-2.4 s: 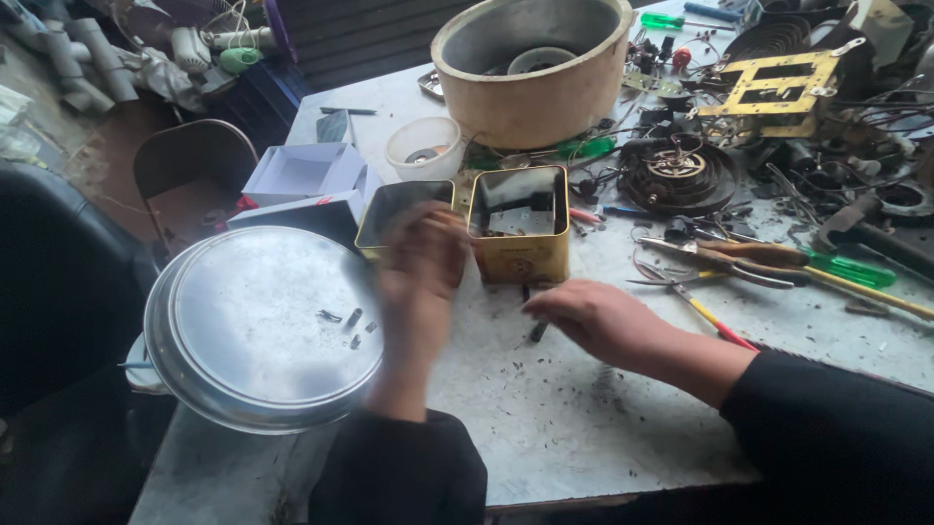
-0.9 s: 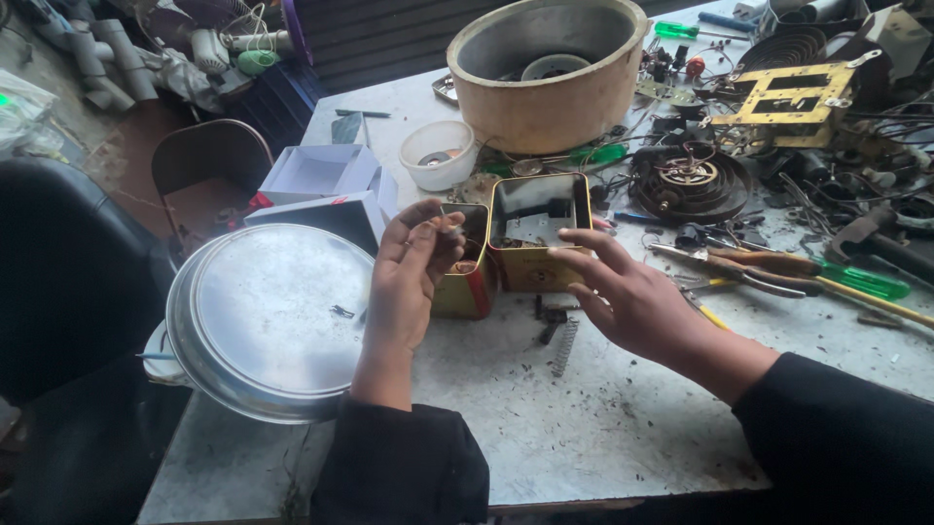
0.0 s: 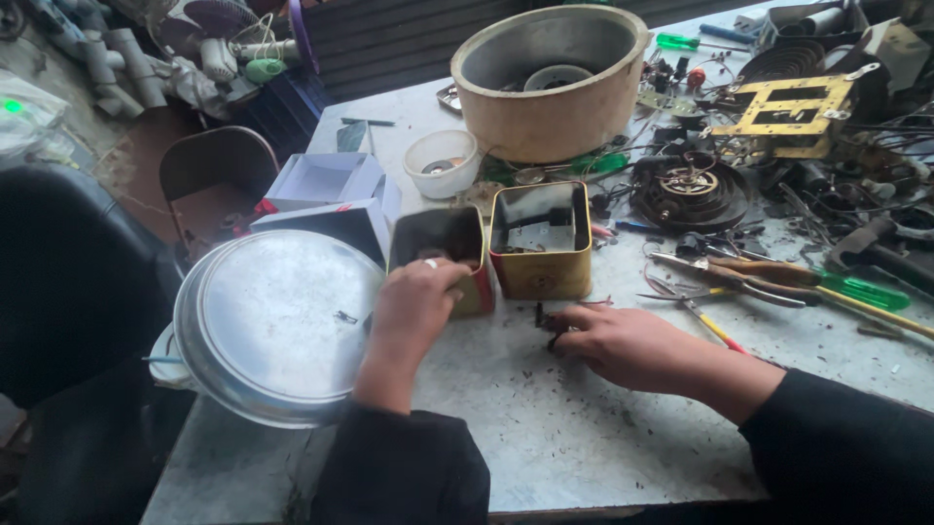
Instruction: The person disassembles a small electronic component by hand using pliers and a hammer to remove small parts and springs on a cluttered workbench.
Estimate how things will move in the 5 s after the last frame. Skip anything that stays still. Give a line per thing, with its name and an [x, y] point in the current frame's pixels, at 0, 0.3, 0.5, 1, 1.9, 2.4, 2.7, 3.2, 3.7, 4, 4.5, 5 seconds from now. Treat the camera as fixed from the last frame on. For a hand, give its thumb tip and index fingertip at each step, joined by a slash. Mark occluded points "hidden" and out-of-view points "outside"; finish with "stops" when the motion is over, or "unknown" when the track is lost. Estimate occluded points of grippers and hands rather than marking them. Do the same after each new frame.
yellow and red square tin: [441, 257] [411, 216] [422, 222] [447, 241] [445, 249] [445, 249] [445, 249] [445, 249] [436, 249] [439, 242] [418, 259] [418, 259]
metal coil spring: hidden hidden hidden hidden [545, 300] [548, 282] [534, 275] hidden hidden hidden hidden hidden
left hand: [461, 297]/[469, 276] [439, 262]/[459, 253] [449, 269]/[466, 259] [458, 274]/[469, 241] [538, 314]/[547, 279] [524, 298]/[525, 273] [505, 277]/[504, 253] [464, 265]/[443, 242] [470, 271]/[455, 264] [482, 265]/[462, 228] [515, 264]/[520, 252] [515, 261]/[519, 253]
right hand: [591, 360]/[561, 350] [588, 358]/[563, 348] [582, 358]/[562, 348] [578, 335]/[562, 308] [573, 321]/[563, 291] [587, 299]/[584, 275] [589, 294]/[579, 265] [583, 321]/[570, 294] [584, 330]/[588, 308] [581, 327]/[587, 288] [609, 310]/[589, 294] [599, 326]/[590, 304]

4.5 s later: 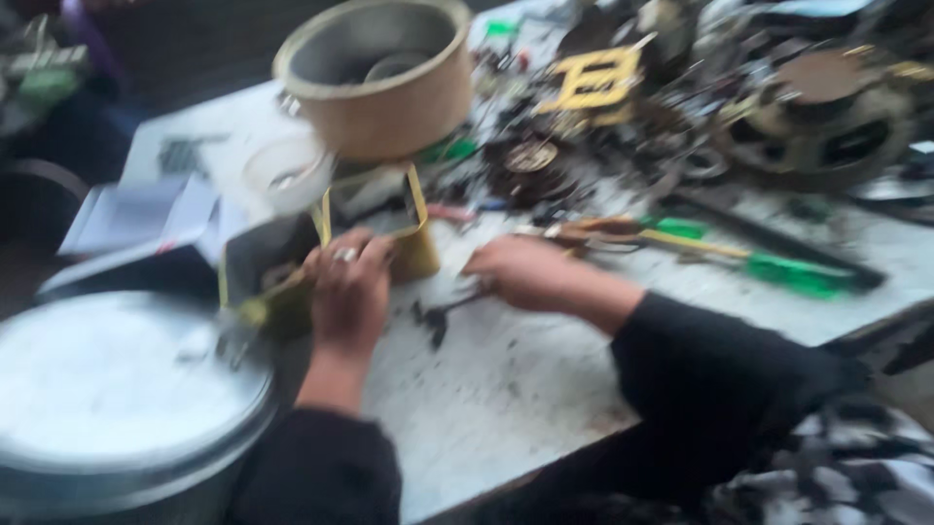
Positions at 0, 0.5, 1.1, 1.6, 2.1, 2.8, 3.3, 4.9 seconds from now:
small black component pieces: [432, 321] [432, 321] [433, 318] [424, 308] [414, 298] hidden hidden hidden
left hand: [386, 262]/[388, 249] [385, 258]/[387, 249] [444, 336]/[443, 305] [403, 312]/[419, 308] [408, 295]/[416, 278] [376, 288]/[390, 267] [406, 331]/[416, 305] [446, 489]/[443, 487]
right hand: [486, 288]/[465, 277] [478, 306]/[467, 287] [489, 281]/[482, 262] [495, 273]/[499, 256] [493, 271]/[491, 266] [428, 341]/[419, 284] [464, 382]/[429, 372] outside

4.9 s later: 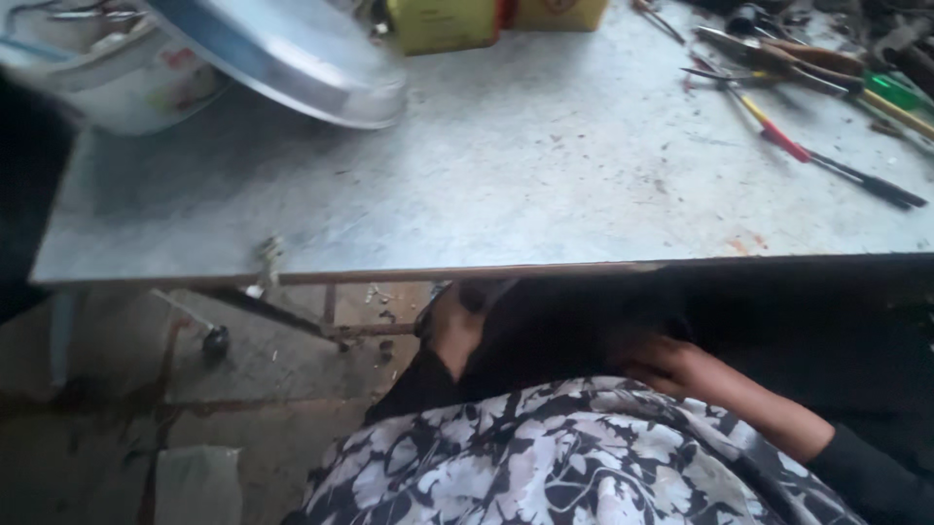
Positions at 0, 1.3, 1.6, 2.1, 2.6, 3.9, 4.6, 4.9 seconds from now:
thin black-handled metal tool: [864, 181] [876, 177] outside outside hidden hidden outside outside
left hand: [483, 300]/[479, 299] [498, 268]/[497, 276] [460, 242]/[463, 250] [365, 191]/[370, 194] [421, 152]/[420, 152] outside outside outside
right hand: [631, 377]/[617, 360] [895, 198]/[910, 191] outside outside [700, 58]/[701, 43] [662, 112]/[658, 103] [655, 118]/[647, 108] [655, 116]/[647, 106]

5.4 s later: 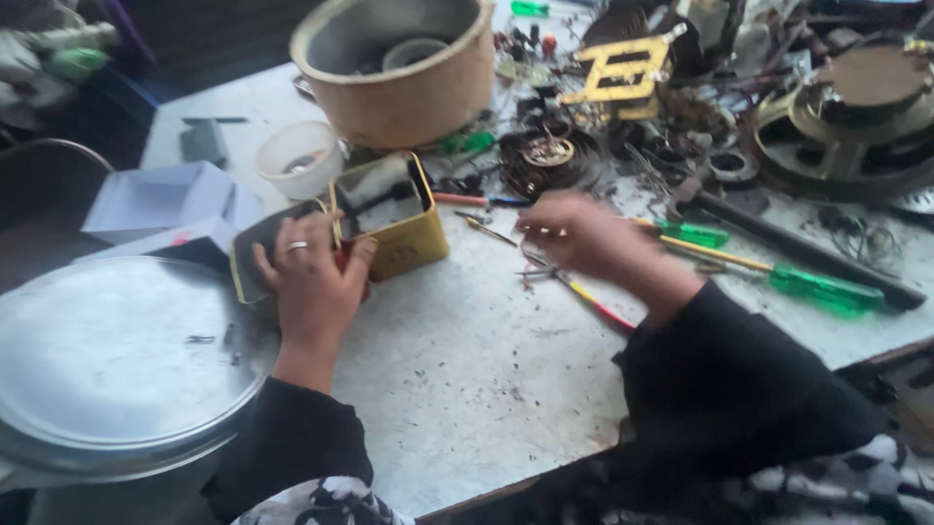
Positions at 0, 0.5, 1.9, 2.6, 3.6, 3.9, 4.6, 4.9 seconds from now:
yellow and red square tin: [277, 255] [271, 242] [301, 263] stops
brown-handled pliers: [587, 240] [571, 234] [551, 277] stops
left hand: [369, 248]/[336, 216] [362, 261]/[346, 246] [502, 390]/[493, 348] [397, 486]/[411, 489] [472, 460]/[472, 448] [511, 491]/[509, 468] [535, 480]/[552, 425] [550, 333]/[543, 266]
right hand: [526, 242]/[519, 231] [591, 269]/[583, 220] [537, 282]/[525, 259] [659, 266]/[645, 271] [615, 312]/[616, 309] [609, 335]/[617, 330] [683, 322]/[678, 306] [763, 283]/[766, 256]

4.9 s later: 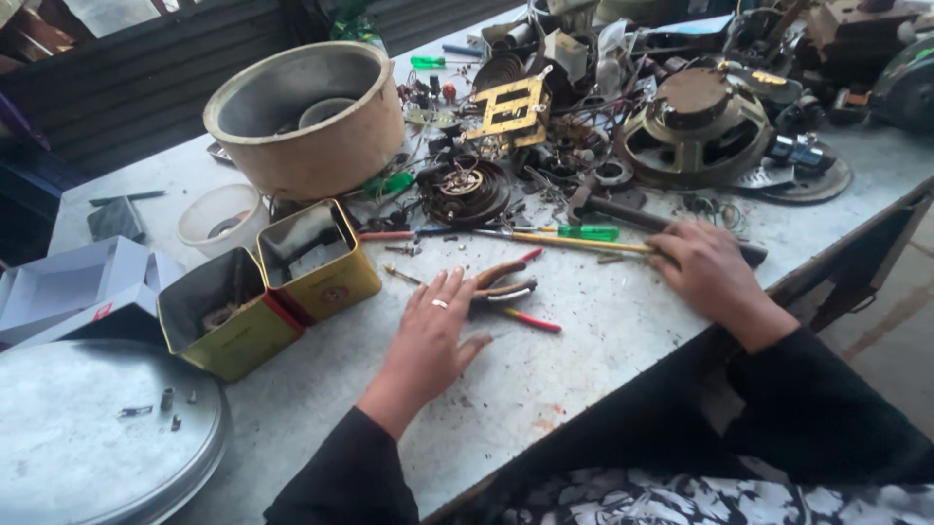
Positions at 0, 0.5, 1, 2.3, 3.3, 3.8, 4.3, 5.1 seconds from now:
brown-handled pliers: [489, 287] [494, 292] [491, 293] [481, 295] [398, 251] [412, 258] [465, 349] [467, 361]
red and yellow handled pliers: [514, 312] [514, 312] [514, 312] [514, 312] [514, 312] [494, 304] [506, 284] [463, 270]
long green-handled screwdriver with yellow shaft: [645, 249] [704, 194] [708, 210] stops
left hand: [486, 335]/[470, 276] [462, 317]/[473, 286] [452, 320]/[465, 283] [450, 322]/[451, 291] [372, 285]/[374, 270] [370, 285]/[375, 272] [427, 350]/[442, 332] [452, 372]/[458, 338]
right hand: [652, 263]/[650, 241] [707, 210]/[714, 196] [602, 231]/[603, 224] [564, 186]/[567, 182] [486, 238]/[484, 227] [486, 304]/[471, 279] [499, 286]/[485, 260] [466, 289]/[466, 284]

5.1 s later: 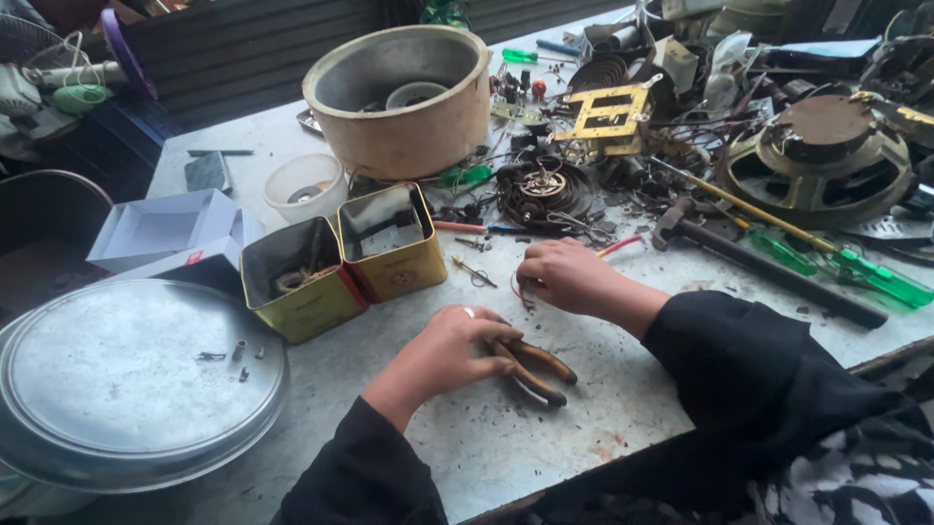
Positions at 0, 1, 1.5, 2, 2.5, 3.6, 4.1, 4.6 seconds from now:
brown-handled pliers: [525, 365] [526, 338] stops
left hand: [508, 372]/[517, 339] [510, 324]/[512, 297] [497, 308]/[496, 285] [499, 306]/[494, 295] [513, 322]/[505, 295] [527, 344]/[528, 316] [507, 304]/[497, 270] [506, 297]/[503, 287]
right hand: [529, 289]/[528, 284] [551, 226]/[543, 219] [532, 246]/[521, 249] [510, 300]/[503, 295] [547, 220]/[549, 217] [857, 151]/[859, 148] [535, 250]/[525, 260] [519, 279]/[512, 298]

